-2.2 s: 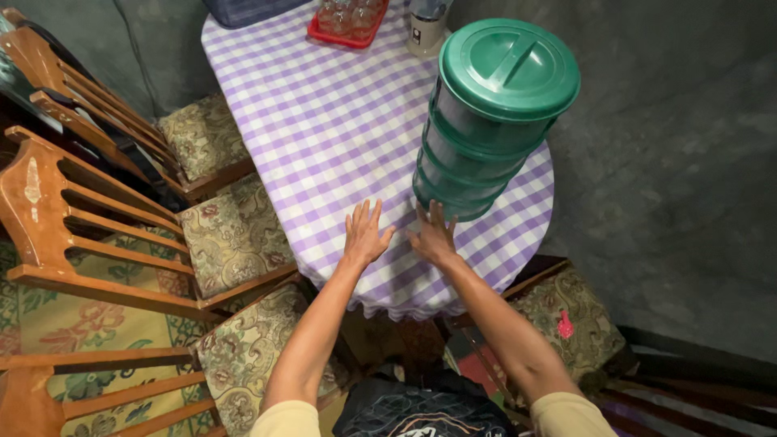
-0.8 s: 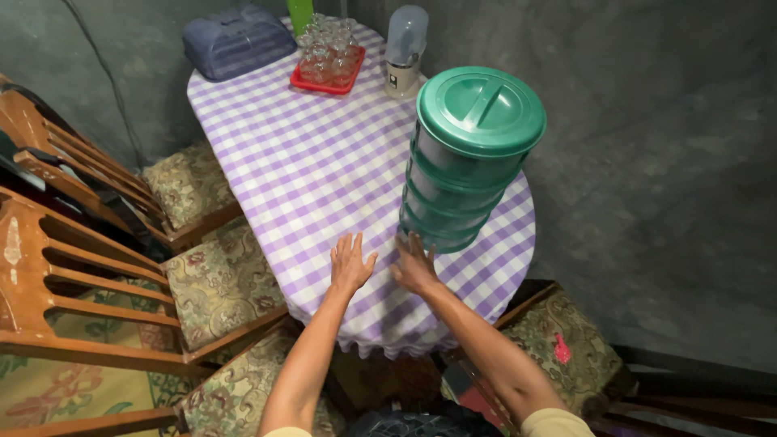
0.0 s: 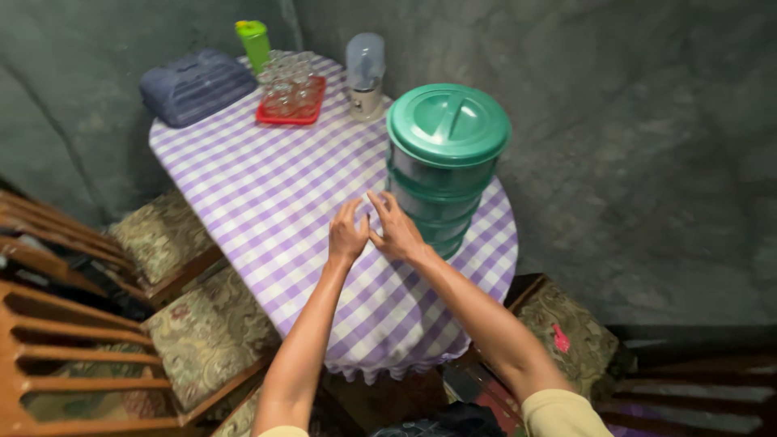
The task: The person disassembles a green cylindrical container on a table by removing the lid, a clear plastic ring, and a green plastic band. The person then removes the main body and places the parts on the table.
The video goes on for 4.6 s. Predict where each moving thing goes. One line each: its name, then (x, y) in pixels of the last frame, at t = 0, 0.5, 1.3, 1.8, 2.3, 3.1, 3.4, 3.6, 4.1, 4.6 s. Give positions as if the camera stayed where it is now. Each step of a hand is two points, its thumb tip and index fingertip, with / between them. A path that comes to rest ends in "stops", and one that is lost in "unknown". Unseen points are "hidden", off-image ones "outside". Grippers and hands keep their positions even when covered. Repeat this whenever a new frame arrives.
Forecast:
round green lid: (448, 123) (448, 123) (443, 120) (441, 115) (406, 125) (313, 222) (308, 245) (311, 265) (297, 256) (300, 273)
left hand: (367, 215)/(360, 198) (424, 142)/(412, 131) (411, 124)/(392, 121) (408, 119)/(390, 107) (359, 132)/(342, 121) (257, 238)/(257, 233) (269, 264)/(258, 251) (270, 276)/(267, 271) (254, 284)/(249, 279) (267, 291)/(254, 285)
right hand: (371, 232)/(371, 193) (454, 143)/(463, 130) (481, 113)/(497, 90) (485, 109)/(498, 91) (466, 111)/(480, 84) (365, 231)/(366, 233) (360, 249)/(351, 240) (349, 277)/(340, 266) (317, 243)/(319, 242) (326, 260)/(339, 249)

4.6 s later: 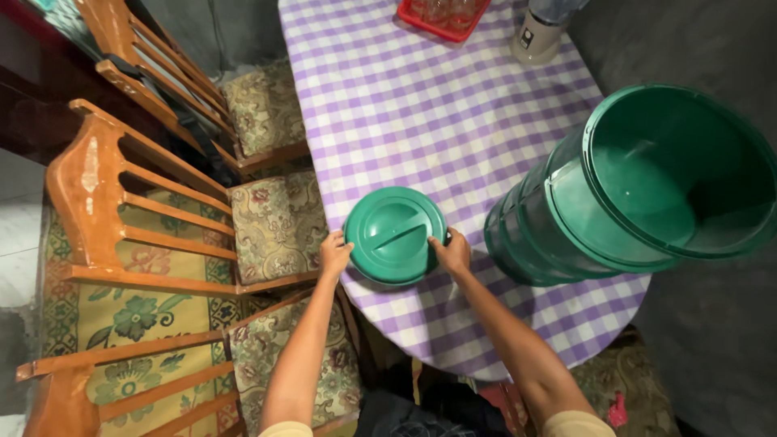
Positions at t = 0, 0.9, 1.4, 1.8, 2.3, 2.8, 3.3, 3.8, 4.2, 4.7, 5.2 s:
tall green tiered container: (619, 197) (619, 197) (619, 197) (619, 197) (619, 197) (619, 197) (619, 197) (619, 197) (619, 197) (602, 202) (598, 212)
thin green plastic ring: (684, 172) (684, 172) (684, 172) (684, 172) (684, 172) (684, 172) (684, 172) (684, 172) (684, 172) (670, 169) (664, 181)
left hand: (354, 240)/(344, 226) (353, 238)/(343, 219) (350, 239)/(334, 212) (353, 241)/(345, 220) (365, 246)/(356, 222) (388, 214)/(379, 190) (554, 184)/(557, 162) (574, 177)/(566, 172) (570, 180)/(569, 175) (555, 168)/(561, 150) (551, 202)/(540, 176)
right hand: (429, 237)/(447, 228) (429, 245)/(438, 223) (432, 243)/(441, 221) (421, 249)/(437, 219) (424, 259)/(431, 232) (443, 250)/(449, 245) (611, 217)/(634, 203) (615, 227)/(632, 216) (630, 236)/(641, 222) outside/(738, 224) outside/(743, 223)

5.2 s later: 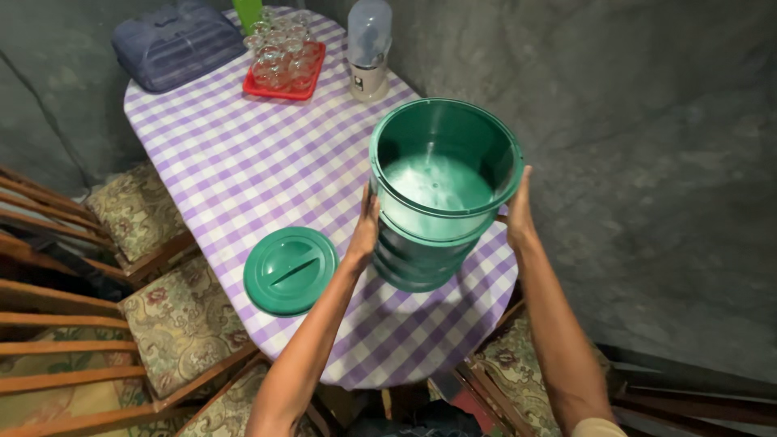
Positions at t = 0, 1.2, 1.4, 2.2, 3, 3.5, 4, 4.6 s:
left hand: (376, 201)/(367, 185) (387, 204)/(379, 203) (385, 205)/(379, 204) (384, 205)/(380, 205) (376, 196)/(368, 160) (376, 199)/(370, 162) (376, 199)/(371, 163) (381, 200)/(372, 169)
right hand: (530, 172)/(505, 167) (399, 219)/(402, 203) (401, 218)/(406, 203) (401, 210)/(407, 197) (374, 187)/(388, 188) (376, 187)/(392, 190) (374, 179)/(391, 189) (379, 166)/(390, 175)

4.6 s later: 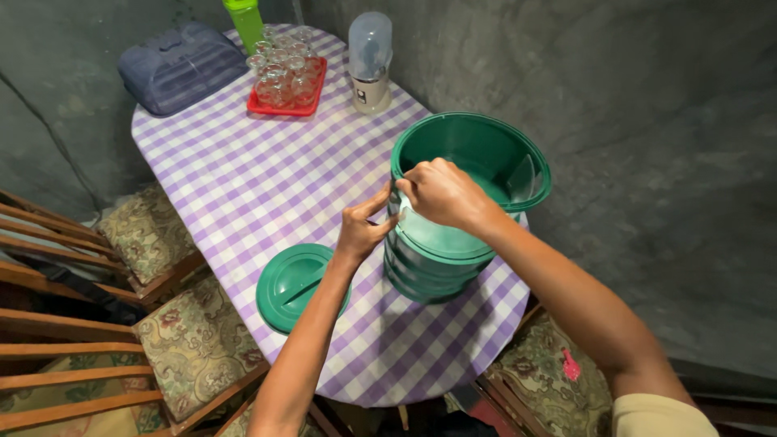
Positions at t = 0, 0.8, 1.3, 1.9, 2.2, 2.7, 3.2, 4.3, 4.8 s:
tall green tiered container: (456, 212) (448, 212) (457, 214) (487, 234) (489, 238) (478, 223) (486, 226) (489, 231) (484, 226)
thin green plastic ring: (471, 163) (460, 177) (472, 179) (503, 204) (505, 208) (493, 192) (499, 192) stops
left hand: (400, 216)/(391, 185) (383, 179)/(390, 183) (381, 192)/(387, 174) (434, 264)/(410, 234) (462, 293)/(409, 248) (484, 289)/(413, 245) (448, 262)/(402, 222) (432, 229)/(416, 190) (408, 211)/(405, 193)
right hand: (401, 183)/(411, 191) (388, 215)/(404, 206) (419, 232)/(430, 224) (511, 300)/(480, 250) (439, 279)/(441, 226) (453, 266)/(438, 225) (436, 236)/(437, 216) (436, 226)/(453, 227) (438, 233)/(455, 229)

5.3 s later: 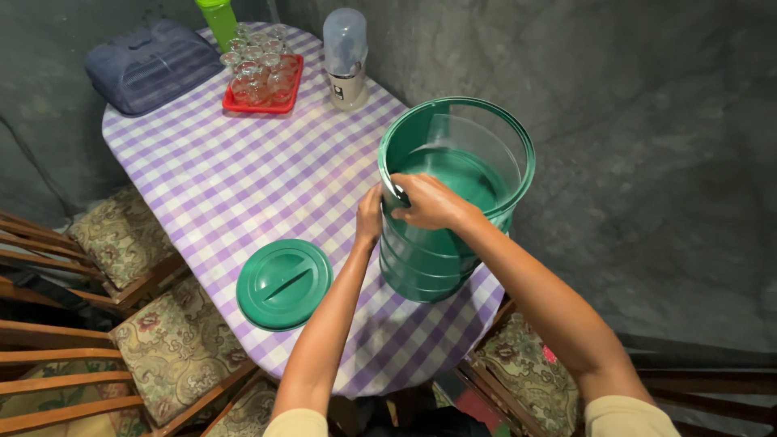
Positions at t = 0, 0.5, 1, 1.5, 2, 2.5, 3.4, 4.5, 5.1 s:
tall green tiered container: (446, 203) (433, 203) (436, 206) (434, 207) (435, 206) (435, 209) (433, 209) (430, 213) (432, 216)
thin green plastic ring: (456, 159) (441, 167) (447, 170) (446, 173) (448, 171) (447, 174) (442, 168) (434, 178) (437, 180)
left hand: (376, 188)/(385, 188) (365, 221)/(359, 213) (400, 239)/(367, 191) (356, 161)/(383, 162) (363, 180)/(367, 157) (415, 243)/(357, 166) (412, 240)/(367, 170) (354, 177)/(359, 155) (359, 188)/(364, 153)
right hand: (397, 215)/(392, 189) (425, 251)/(400, 214) (425, 247)/(414, 220) (420, 247)/(410, 223) (419, 243)/(409, 222) (410, 240)/(410, 225) (393, 223)/(408, 225) (357, 202)/(374, 203) (362, 198)/(377, 202)

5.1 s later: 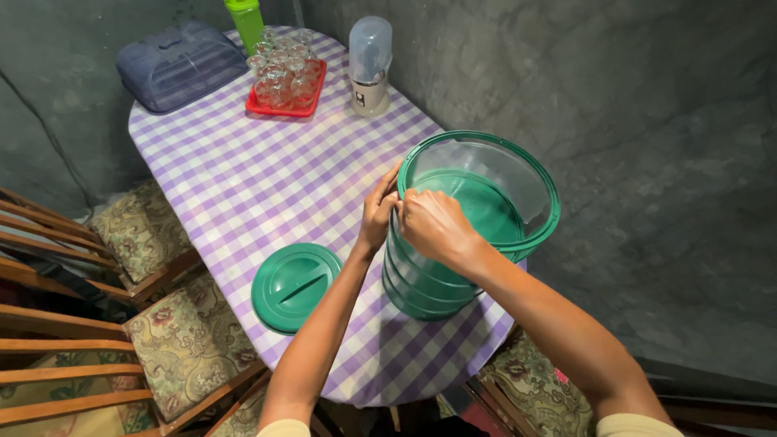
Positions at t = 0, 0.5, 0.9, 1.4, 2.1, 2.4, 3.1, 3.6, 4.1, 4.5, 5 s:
thin green plastic ring: (478, 192) (483, 179) (471, 162) (454, 139) (254, 207) (247, 243) (300, 233) (339, 195) (349, 207) (350, 203) (347, 196)
left hand: (395, 196)/(401, 161) (399, 193)/(402, 163) (396, 194)/(400, 163) (347, 178)/(365, 164) (222, 272)/(224, 260) (226, 297)/(229, 290) (287, 284)/(280, 278) (325, 234)/(320, 230) (342, 237)/(339, 235) (351, 230)/(334, 226) (369, 235)/(375, 232)
right hand: (401, 207)/(414, 211) (403, 198)/(424, 210) (427, 155)/(438, 164) (395, 205)/(404, 196) (299, 295)/(278, 276) (316, 286)/(323, 264) (339, 266)/(339, 264) (345, 302)/(352, 279) (355, 326)/(361, 304) (373, 324)/(372, 318) (387, 308)/(386, 311)

